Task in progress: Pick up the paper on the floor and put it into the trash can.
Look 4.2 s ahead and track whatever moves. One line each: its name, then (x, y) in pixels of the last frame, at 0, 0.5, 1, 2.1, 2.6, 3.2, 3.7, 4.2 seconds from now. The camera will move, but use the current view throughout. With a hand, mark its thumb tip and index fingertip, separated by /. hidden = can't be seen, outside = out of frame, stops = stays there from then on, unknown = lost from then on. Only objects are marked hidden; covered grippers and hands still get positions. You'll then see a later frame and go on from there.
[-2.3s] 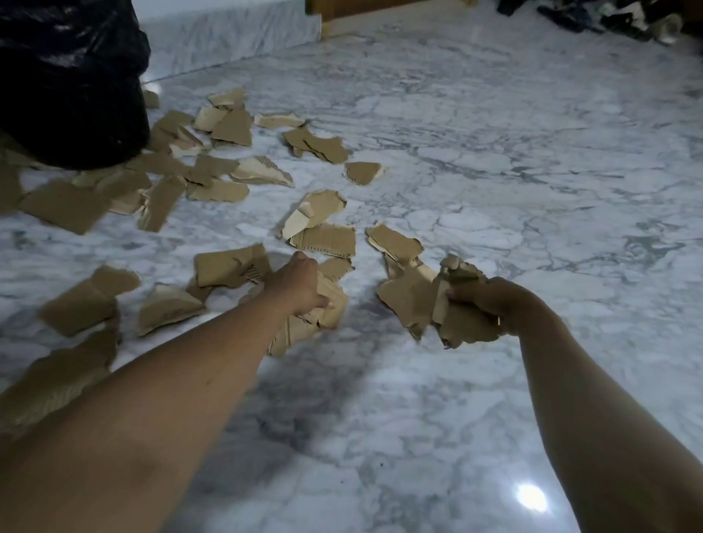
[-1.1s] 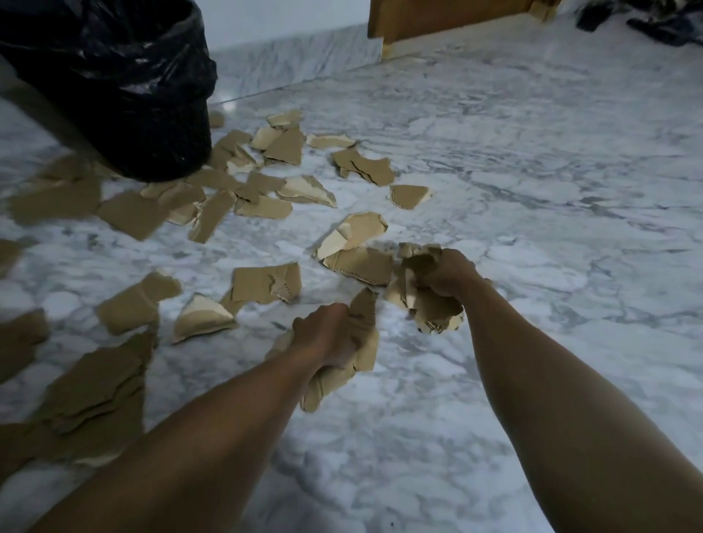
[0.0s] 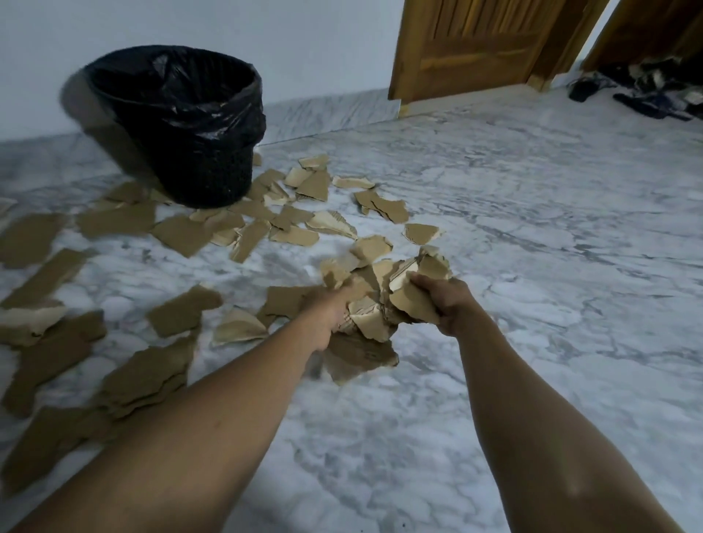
bunch of torn cardboard scraps: (357, 324) (138, 166) (89, 112) hidden hidden hidden hidden hidden
bunch of torn cardboard scraps: (415, 288) (242, 138) outside hidden hidden hidden hidden hidden
stack of large cardboard scraps: (148, 382) (148, 382) (148, 382) (148, 382) (148, 382) (141, 391) (153, 362) (148, 350)
handful of brown cardboard scraps: (46, 442) (46, 442) (46, 442) (46, 442) (39, 451) (29, 463) (74, 418) (70, 416)
left hand: (357, 279)/(345, 294) (150, 143)/(134, 136) (41, 82)/(48, 92) (42, 71)/outside (87, 426)/(62, 386) (124, 420)/(78, 402) (111, 410)/(48, 391) (81, 402)/(48, 400)
right hand: (404, 276)/(412, 286) (228, 121)/(247, 139) outside (129, 24)/(152, 5) (134, 378)/(118, 342) (120, 354)/(146, 344) (138, 343)/(150, 333) (139, 340)/(160, 320)

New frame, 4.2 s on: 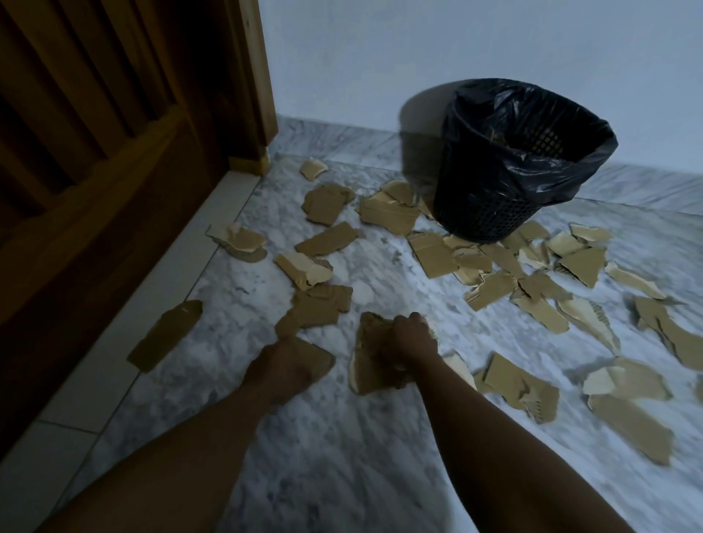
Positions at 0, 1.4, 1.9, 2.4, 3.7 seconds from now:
stack of large cardboard scraps: (379, 352) (442, 373) (452, 402) (389, 429) (388, 354)
handful of brown cardboard scraps: (302, 360) (378, 335) (392, 351) (357, 334) (245, 323)
left hand: (326, 366)/(299, 341) (393, 340)/(374, 331) (390, 354)/(375, 324) (366, 338)/(352, 328) (254, 337)/(234, 307)
right hand: (378, 341)/(395, 330) (448, 357)/(457, 353) (453, 388)/(451, 369) (394, 403)/(397, 406) (378, 342)/(396, 334)

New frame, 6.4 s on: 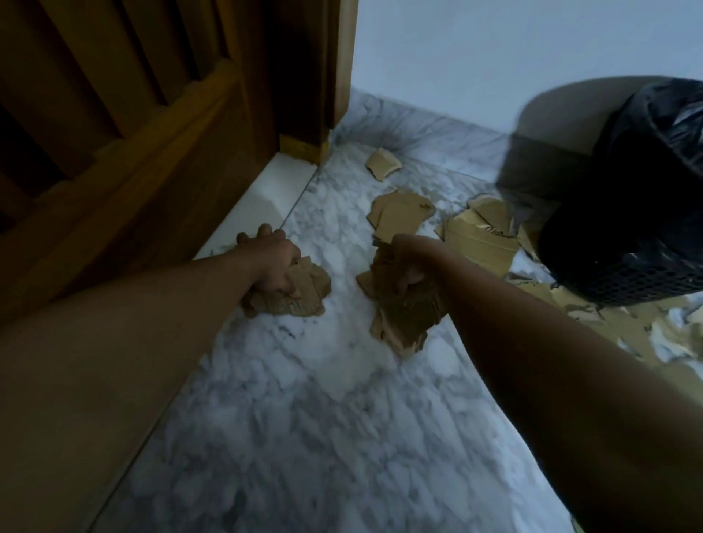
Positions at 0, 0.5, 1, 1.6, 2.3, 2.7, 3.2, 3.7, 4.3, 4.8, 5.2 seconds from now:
stack of large cardboard scraps: hidden (415, 363) (676, 209) outside hidden hidden hidden hidden hidden hidden hidden
handful of brown cardboard scraps: (294, 289) (300, 289) (482, 192) outside hidden hidden hidden hidden hidden hidden hidden
handful of flat cardboard scraps: (400, 213) (400, 213) (400, 213) (400, 213) (400, 213) (400, 213) (390, 200) (400, 209) (400, 218) (394, 191) (389, 195)
stack of flat cardboard scraps: (481, 236) (481, 236) (481, 236) (481, 236) (481, 236) (481, 236) (473, 229) (473, 230) (474, 225) (470, 231) (465, 223)
left hand: (301, 294)/(293, 258) (303, 294)/(297, 262) (497, 183)/(504, 155) outside (547, 150)/(507, 142) (439, 191)/(430, 183) (428, 213)/(428, 212) (405, 187)/(393, 192) (403, 220)/(387, 178) (387, 191)/(392, 169) (389, 196)/(392, 169)

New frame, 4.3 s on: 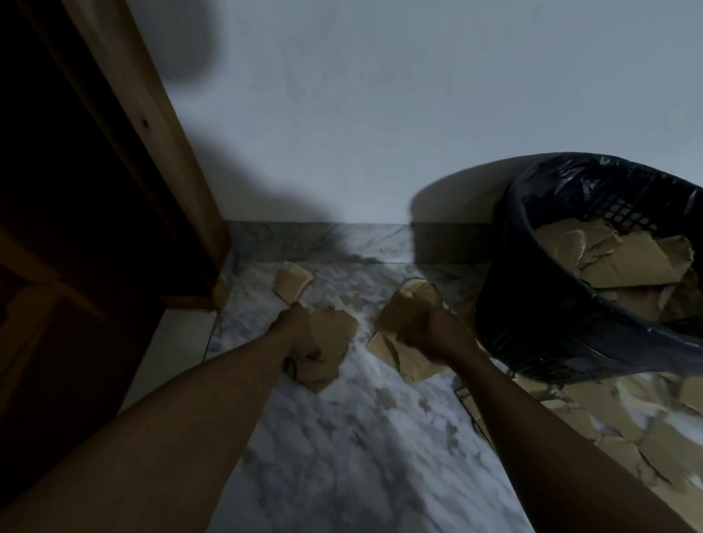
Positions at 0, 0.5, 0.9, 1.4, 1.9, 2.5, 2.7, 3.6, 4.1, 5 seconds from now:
handful of flat cardboard scraps: (325, 346) (312, 311) (309, 314) (313, 312) (415, 337) (440, 355) (433, 354) (640, 155) hidden hidden
stack of flat cardboard scraps: (406, 330) (406, 327) (397, 322) (379, 364) (477, 404) (480, 428) (480, 427) outside hidden hidden
left hand: (328, 354)/(298, 303) (303, 317)/(302, 286) (307, 322)/(303, 282) (306, 316)/(299, 290) (418, 336)/(418, 316) (432, 346)/(430, 316) (428, 351)/(420, 324) (650, 134)/(618, 144) outside outside
right hand: (393, 338)/(409, 329) (410, 310)/(426, 284) (394, 308)/(414, 293) (382, 354)/(398, 342) (481, 390)/(502, 367) (490, 407)/(508, 418) (485, 413)/(511, 420) outside outside outside

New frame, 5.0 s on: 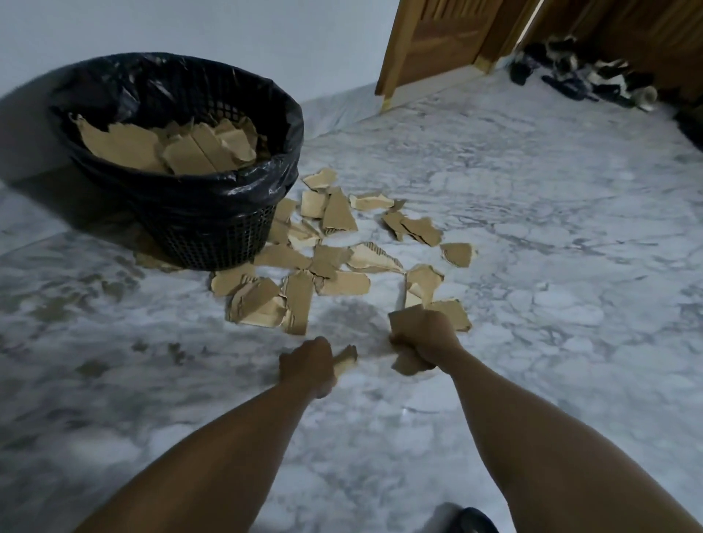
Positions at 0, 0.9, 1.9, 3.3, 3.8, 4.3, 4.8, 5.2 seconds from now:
bundle of ragged cardboard scraps: (413, 335) (417, 280) (430, 293) (412, 296) (357, 266) (314, 299) (294, 284) (294, 286)
bunch of small cardboard scraps: (342, 362) (308, 289) (363, 294) (259, 324) (259, 338) (253, 313) (250, 339) (248, 330)
left hand: (332, 375)/(324, 355) (319, 310)/(306, 294) (358, 305)/(357, 296) (263, 321)/(255, 306) (274, 334)/(260, 310) (257, 299)/(254, 289) (265, 333)/(254, 305) (268, 326)/(205, 284)
right hand: (396, 335)/(402, 334) (419, 265)/(434, 262) (421, 289)/(422, 296) (404, 293)/(406, 300) (345, 261)/(350, 268) (306, 303)/(320, 295) (296, 286)/(304, 281) (292, 280)/(307, 274)

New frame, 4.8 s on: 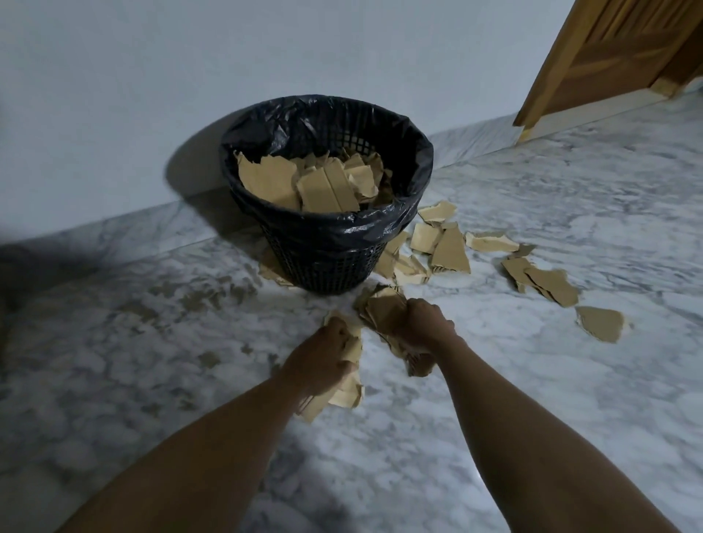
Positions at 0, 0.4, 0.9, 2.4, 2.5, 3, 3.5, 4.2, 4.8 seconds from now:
black mesh trash can with liner: (326, 196) (326, 196) (326, 196) (385, 166) (447, 135) (642, 100) (551, 147) (545, 141) (545, 141)
bundle of ragged cardboard scraps: (392, 324) (392, 325) (412, 347) hidden hidden hidden hidden hidden hidden
bunch of small cardboard scraps: (338, 371) (339, 360) (370, 354) hidden hidden hidden hidden hidden hidden
small brown cardboard piece: (601, 323) (601, 323) (601, 323) (601, 323) (601, 323) (601, 323) (601, 323) (539, 365) (489, 279)
left hand: (354, 367)/(348, 335) (358, 359)/(308, 304) (380, 359)/(361, 326) (293, 90)/(289, 87) (363, 56)/(364, 50) (596, 118)/(586, 110) (543, 124)/(537, 130) (496, 309)/(486, 304) (448, 245)/(443, 240)
right hand: (393, 324)/(402, 320) (389, 316)/(406, 312) (401, 328)/(410, 332) (499, 116)/(489, 133) (591, 84)/(565, 100) (693, 159)/outside (639, 179)/(635, 186) (528, 364)/(556, 365) (494, 269)/(503, 265)

